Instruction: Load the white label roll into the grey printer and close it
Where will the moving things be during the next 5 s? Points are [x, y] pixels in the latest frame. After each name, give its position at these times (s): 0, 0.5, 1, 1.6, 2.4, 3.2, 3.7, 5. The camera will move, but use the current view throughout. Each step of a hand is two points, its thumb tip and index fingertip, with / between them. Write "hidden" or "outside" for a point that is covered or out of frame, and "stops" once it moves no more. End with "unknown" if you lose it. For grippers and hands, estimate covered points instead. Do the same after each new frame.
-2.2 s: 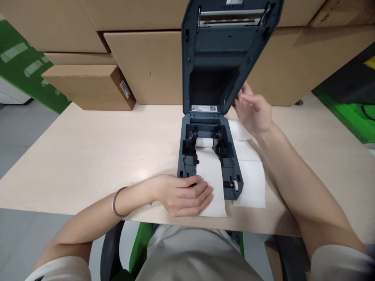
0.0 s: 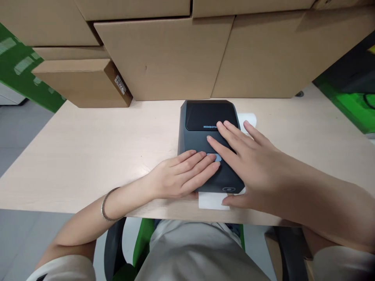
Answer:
grey label printer with hinged lid: [210, 144] [213, 123] [216, 102] [210, 100] stops
small white paper roll: [212, 201] [212, 201] [212, 201] [206, 139] [275, 102] [249, 128] stops
large white label roll: [247, 122] [247, 122] [247, 122] [247, 122] [247, 122] hidden hidden [204, 134]
left hand: [206, 201]/[216, 165] [188, 203]/[199, 178] [185, 147]/[188, 147] [185, 148]/[187, 149] [186, 148]/[185, 151] [185, 147]/[185, 151] [186, 148]/[183, 152] [183, 151]/[191, 143]

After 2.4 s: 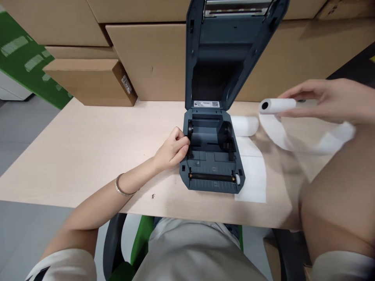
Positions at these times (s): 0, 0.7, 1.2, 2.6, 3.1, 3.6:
grey label printer with hinged lid: [214, 101] [214, 101] [214, 101] [214, 101] [214, 101] [222, 138]
small white paper roll: [278, 105] [251, 129] stops
large white label roll: [245, 126] hidden hidden [207, 134] stops
left hand: [189, 147]/[187, 150] [189, 147]/[188, 150] [189, 148]/[185, 152] [186, 151]/[194, 143] [199, 213]/[204, 188] [173, 193]/[164, 149]

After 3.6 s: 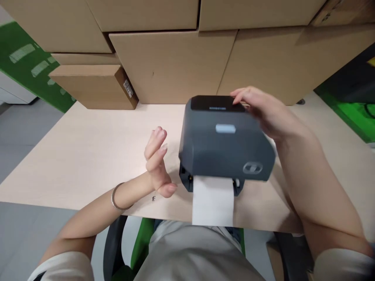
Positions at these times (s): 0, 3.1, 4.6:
grey label printer with hinged lid: [221, 140] [214, 107] [211, 106]
large white label roll: [213, 200] [213, 200] [228, 116]
left hand: [173, 196]/[164, 152] [193, 148]/[183, 120] [187, 146]/[193, 129]
right hand: [237, 94]/[227, 105] [267, 107]/[260, 66] [222, 136]/[218, 111]

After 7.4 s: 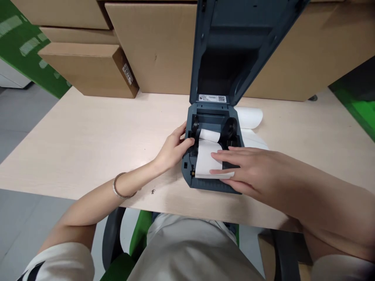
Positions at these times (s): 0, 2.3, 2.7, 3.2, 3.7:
grey label printer with hinged lid: [219, 98] hidden [225, 139] [221, 143] [222, 144]
small white paper roll: [210, 137] [224, 202] stops
left hand: [193, 139]/[198, 122] [208, 200]/[212, 208] unknown

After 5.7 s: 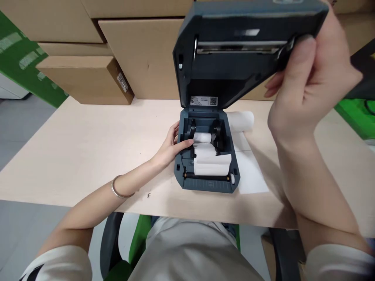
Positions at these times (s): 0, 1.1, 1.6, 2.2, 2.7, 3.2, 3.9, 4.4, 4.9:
small white paper roll: [203, 138] [204, 136] [281, 104] [257, 120] stops
large white label roll: [241, 122] [241, 122] [241, 122] [241, 122] [226, 124] [207, 127] [200, 135] [204, 133] [204, 133]
left hand: [192, 140]/[185, 120] [182, 140]/[191, 120] [183, 139]/[188, 119] [183, 139]/[187, 119] [184, 139]/[188, 119] [184, 140]/[189, 119] [184, 140]/[191, 119] [187, 138]/[188, 120] [184, 134]/[187, 119]
right hand: [309, 41]/outside [205, 135]/[201, 145] [270, 114]/[279, 100] [246, 127]/[240, 112] unknown

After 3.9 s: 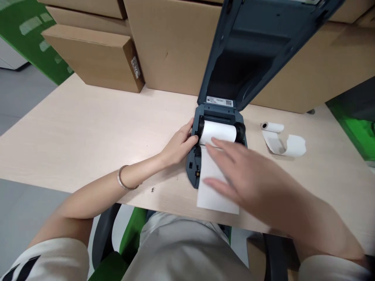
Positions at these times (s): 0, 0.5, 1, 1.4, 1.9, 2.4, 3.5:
grey label printer with hinged lid: [226, 98] [226, 98] [226, 98] [226, 98] [239, 100] [226, 145] [234, 145]
left hand: [197, 137]/[206, 116] [201, 135]/[202, 116] [199, 131]/[201, 116] [196, 125]/[204, 115] [179, 115]/[199, 117] unknown
right hand: [208, 169]/[208, 143] [197, 198]/[201, 161] [210, 200]/[210, 168] [299, 70]/[287, 54] [315, 56]/[257, 68] [234, 130]/[238, 94] [265, 135]/[275, 164]

